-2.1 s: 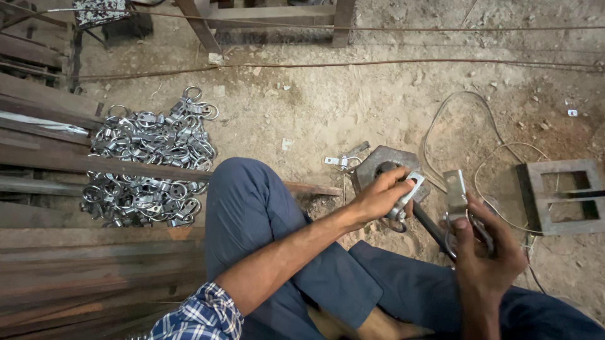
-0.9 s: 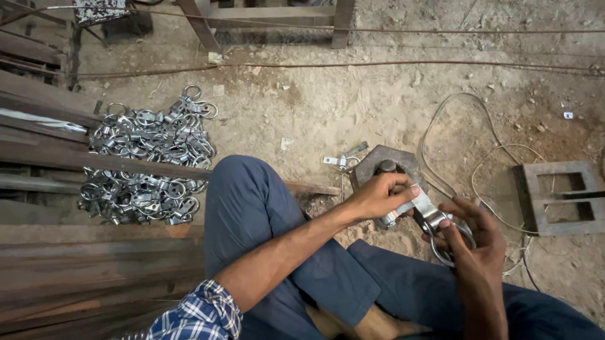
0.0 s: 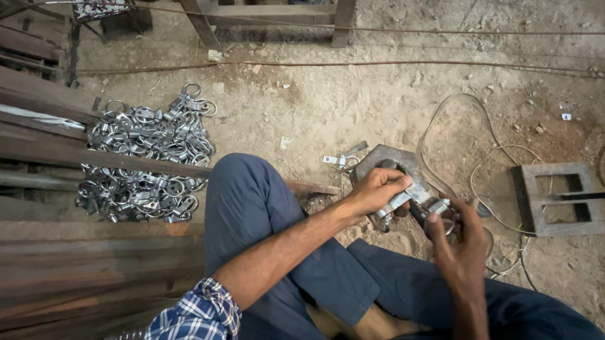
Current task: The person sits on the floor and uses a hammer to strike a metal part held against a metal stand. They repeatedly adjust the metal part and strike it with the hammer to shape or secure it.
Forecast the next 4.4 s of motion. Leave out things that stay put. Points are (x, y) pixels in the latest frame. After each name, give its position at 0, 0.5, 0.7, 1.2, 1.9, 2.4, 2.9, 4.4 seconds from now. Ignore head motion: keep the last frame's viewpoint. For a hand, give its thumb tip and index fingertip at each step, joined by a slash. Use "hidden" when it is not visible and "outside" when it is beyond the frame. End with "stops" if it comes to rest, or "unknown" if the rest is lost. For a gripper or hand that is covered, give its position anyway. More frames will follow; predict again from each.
metal bracket with ring: (390, 206) (389, 206) (389, 205) (391, 207) (395, 208) (385, 218) (385, 222) (376, 230)
metal bracket with ring: (431, 204) (430, 202) (432, 200) (431, 204) (455, 210) (466, 216) (465, 222) (460, 226)
left hand: (408, 181)/(413, 192) (409, 179)/(413, 192) (406, 177)/(413, 190) (412, 180)/(417, 190) (418, 189)/(419, 196) (414, 206)/(419, 213) (417, 216)/(418, 226) (420, 225)/(424, 230)
right hand: (432, 214)/(445, 199) (417, 215)/(444, 191) (419, 214)/(442, 187) (414, 215)/(443, 185) (439, 216)/(475, 197) (466, 221)/(487, 197) (471, 226)/(486, 199) (462, 227)/(484, 202)

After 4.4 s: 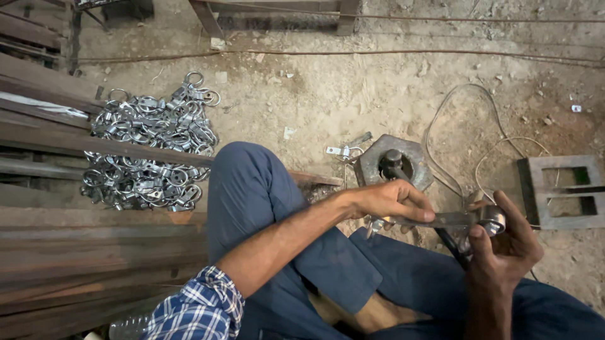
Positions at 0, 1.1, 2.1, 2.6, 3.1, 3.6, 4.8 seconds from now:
left hand: (429, 219)/(432, 224) (422, 222)/(431, 226) (429, 223)/(430, 229) (429, 225)/(432, 236) (427, 223)/(426, 234) stops
right hand: (473, 223)/(496, 198) (480, 223)/(494, 197) (479, 218)/(495, 199) (483, 230)/(496, 203) (481, 231)/(497, 204) stops

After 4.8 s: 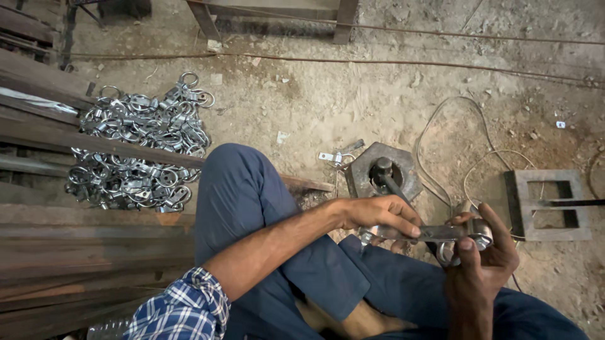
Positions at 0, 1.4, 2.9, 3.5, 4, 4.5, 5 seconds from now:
left hand: (418, 234)/(414, 244) (420, 226)/(414, 236) (420, 231)/(415, 241) (420, 228)/(415, 236) (421, 225)/(420, 233) (419, 221)/(419, 230) (418, 214)/(411, 227)
right hand: (464, 239)/(480, 211) (463, 230)/(483, 200) (464, 224)/(487, 195) (473, 228)/(490, 198) (474, 228)/(488, 200) (474, 230)/(486, 201) (463, 227)/(481, 205)

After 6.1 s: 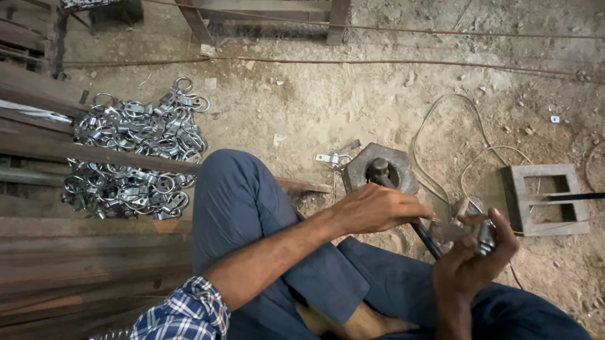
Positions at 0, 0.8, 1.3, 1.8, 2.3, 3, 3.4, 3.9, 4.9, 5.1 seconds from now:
metal bracket with ring: hidden (407, 223) (406, 229) (400, 242) (380, 241) (386, 240) (387, 234) (310, 213) (221, 219) (207, 276)
metal bracket with ring: (467, 233) (478, 239) (477, 237) (474, 237) (465, 232) (467, 233) (463, 230) (384, 219) (270, 199) (211, 244)
left hand: (410, 224)/(429, 214) (419, 240)/(428, 227) (422, 237)/(427, 236) (425, 230)/(424, 249) (421, 238)/(411, 249) (423, 234)/(412, 244) (423, 224)/(422, 233) (332, 192)/(328, 206) (242, 233)/(232, 212) (203, 245)/(211, 231)
right hand: (474, 234)/(494, 217) (495, 245)/(506, 229) (496, 246)/(505, 228) (492, 245)/(495, 223) (474, 229)/(483, 215) (480, 237)/(484, 218) (479, 235)/(480, 216) (389, 218)/(389, 199) (259, 196)/(262, 167) (189, 247)/(190, 206)

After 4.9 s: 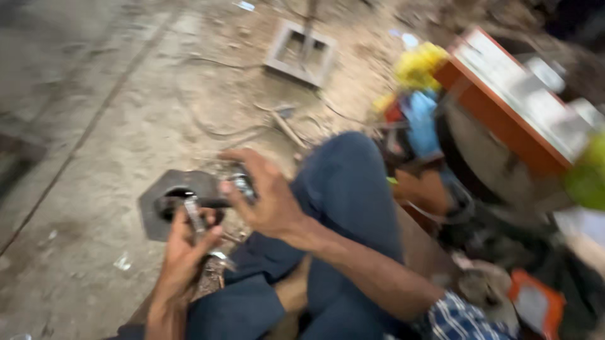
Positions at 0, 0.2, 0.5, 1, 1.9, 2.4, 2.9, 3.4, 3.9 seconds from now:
metal bracket with ring: (197, 222) (192, 282) hidden hidden outside outside hidden hidden hidden
metal bracket with ring: (236, 187) (180, 237) (167, 299) (284, 276) (448, 244) (323, 158) (329, 141) stops
black-handled hammer: (208, 202) (208, 202) (208, 202) (208, 202) (208, 202) (374, 180) (369, 171) (391, 150) (367, 154)
left hand: (218, 230)/(206, 211) (181, 250)/(188, 235) (176, 286)/(186, 256) (432, 243)/(445, 246) (434, 226)/(456, 232) (340, 164)/(329, 138) (335, 147)/(330, 134) (320, 133)/(319, 131) (327, 132)/(318, 132)
right hand: (224, 185)/(224, 157) (157, 243)/(153, 201) (169, 322)/(135, 283) (371, 234)/(381, 205) (439, 242)/(452, 215) (378, 200)/(391, 180) (379, 190)/(381, 169) (393, 171)/(401, 146) (375, 179)/(374, 152)

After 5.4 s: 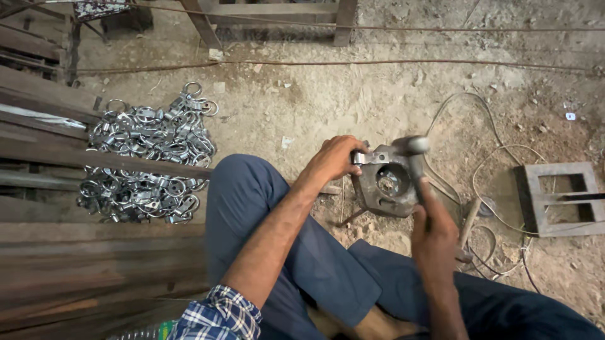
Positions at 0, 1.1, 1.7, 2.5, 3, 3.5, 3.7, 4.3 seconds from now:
metal bracket with ring: (365, 158) (250, 189) (336, 169) (360, 162) (357, 162) (355, 158) stops
black-handled hammer: (417, 175) (290, 189) (389, 185) (406, 187) (405, 191) (395, 190) stops
left hand: (359, 173)/(364, 150) (248, 205)/(246, 181) (321, 177)/(326, 158) (336, 163)/(350, 149) (338, 164)/(348, 152) (340, 163)/(355, 145) (341, 163)/(354, 146) (341, 157)/(354, 144)
right hand: (419, 208)/(425, 182) (308, 216)/(299, 192) (392, 215)/(396, 187) (406, 221)/(413, 192) (407, 221)/(411, 194) (398, 218)/(404, 190) stops

